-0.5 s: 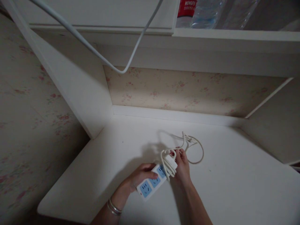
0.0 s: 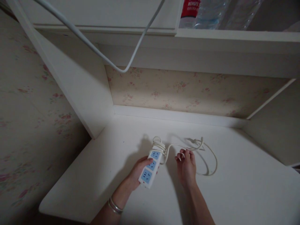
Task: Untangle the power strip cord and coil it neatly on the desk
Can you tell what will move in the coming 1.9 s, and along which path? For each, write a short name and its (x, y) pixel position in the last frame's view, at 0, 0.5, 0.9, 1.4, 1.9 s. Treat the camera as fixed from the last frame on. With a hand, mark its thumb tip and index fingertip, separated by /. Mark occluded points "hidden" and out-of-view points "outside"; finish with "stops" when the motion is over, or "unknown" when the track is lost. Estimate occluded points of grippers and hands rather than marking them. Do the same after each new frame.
white power strip with cord: (152, 165) (148, 163) (150, 167) (151, 171) (142, 159)
left hand: (154, 160)/(157, 161) (150, 156)/(153, 157) (152, 160)/(157, 161) (154, 166)/(158, 166) (142, 152)/(147, 155)
right hand: (186, 150)/(185, 150) (163, 158)/(163, 162) (159, 158)/(155, 160) (174, 150)/(173, 149) (181, 149)/(180, 150)

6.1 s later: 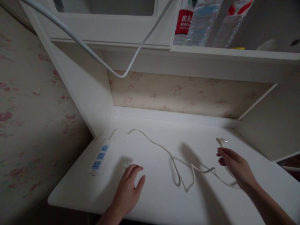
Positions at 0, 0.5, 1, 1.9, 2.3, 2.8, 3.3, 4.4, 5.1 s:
white power strip with cord: hidden (102, 157) (101, 157) (97, 158) (96, 158) (97, 157) (98, 158) (97, 156) (105, 146)
left hand: (143, 177)/(144, 170) (196, 199)/(187, 175) (182, 193)/(181, 192) (172, 208)/(176, 205) (168, 211)/(173, 203) (152, 176)/(154, 182) (149, 145)/(151, 147) (123, 137)/(126, 135) (124, 154)/(127, 148)

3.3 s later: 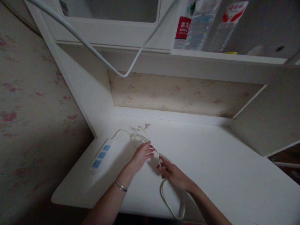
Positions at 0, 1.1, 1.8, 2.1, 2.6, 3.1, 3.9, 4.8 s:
white power strip with cord: (101, 156) (100, 155) (107, 145) (108, 145) (111, 142) stops
left hand: (150, 143)/(152, 144) (124, 136)/(127, 134) (126, 153)/(128, 146) (127, 155)/(131, 145) (128, 156)/(130, 154) (130, 153)/(129, 142) (133, 153)/(126, 140) (132, 152)/(127, 143)
right hand: (160, 167)/(157, 156) (190, 167)/(185, 160) (203, 161)/(204, 159) (176, 159)/(173, 155) (148, 151)/(140, 143) (158, 161)/(160, 162) (164, 141)/(164, 140) (148, 150)/(147, 147)

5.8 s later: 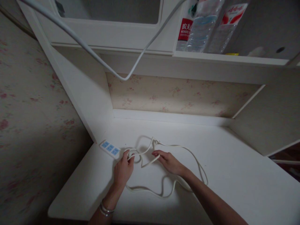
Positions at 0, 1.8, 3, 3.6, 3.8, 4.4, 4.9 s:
left hand: (132, 156)/(130, 152) (135, 157)/(139, 153) (152, 138)/(151, 142) (158, 148)/(157, 152) (157, 147)/(151, 155) (137, 142)/(134, 151) (156, 164)/(155, 173)

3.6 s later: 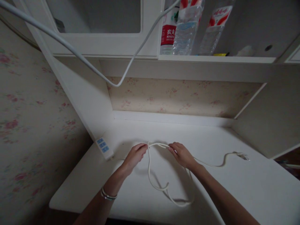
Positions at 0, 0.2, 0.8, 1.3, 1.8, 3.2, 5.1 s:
left hand: (149, 147)/(148, 150) (147, 146)/(142, 154) (129, 141)/(126, 150) (146, 162)/(144, 171) (149, 148)/(153, 138) (131, 136)/(133, 141) (147, 155)/(147, 161)
right hand: (170, 149)/(168, 148) (172, 149)/(170, 148) (214, 143)/(210, 145) (200, 140)/(198, 141) (185, 141)/(182, 142) (190, 149)/(188, 152) (250, 146)/(251, 141)

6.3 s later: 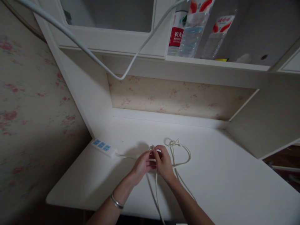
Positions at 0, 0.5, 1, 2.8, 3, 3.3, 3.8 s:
white power strip with cord: (102, 146) (103, 145) (103, 145) (95, 151) stops
left hand: (151, 151)/(156, 153) (142, 146)/(145, 148) (132, 152)/(133, 146) (130, 154)/(128, 155) (127, 155)/(126, 148) (127, 154)/(122, 144) (125, 156)/(125, 148)
right hand: (156, 150)/(154, 149) (154, 156)/(151, 153) (164, 176)/(161, 169) unknown

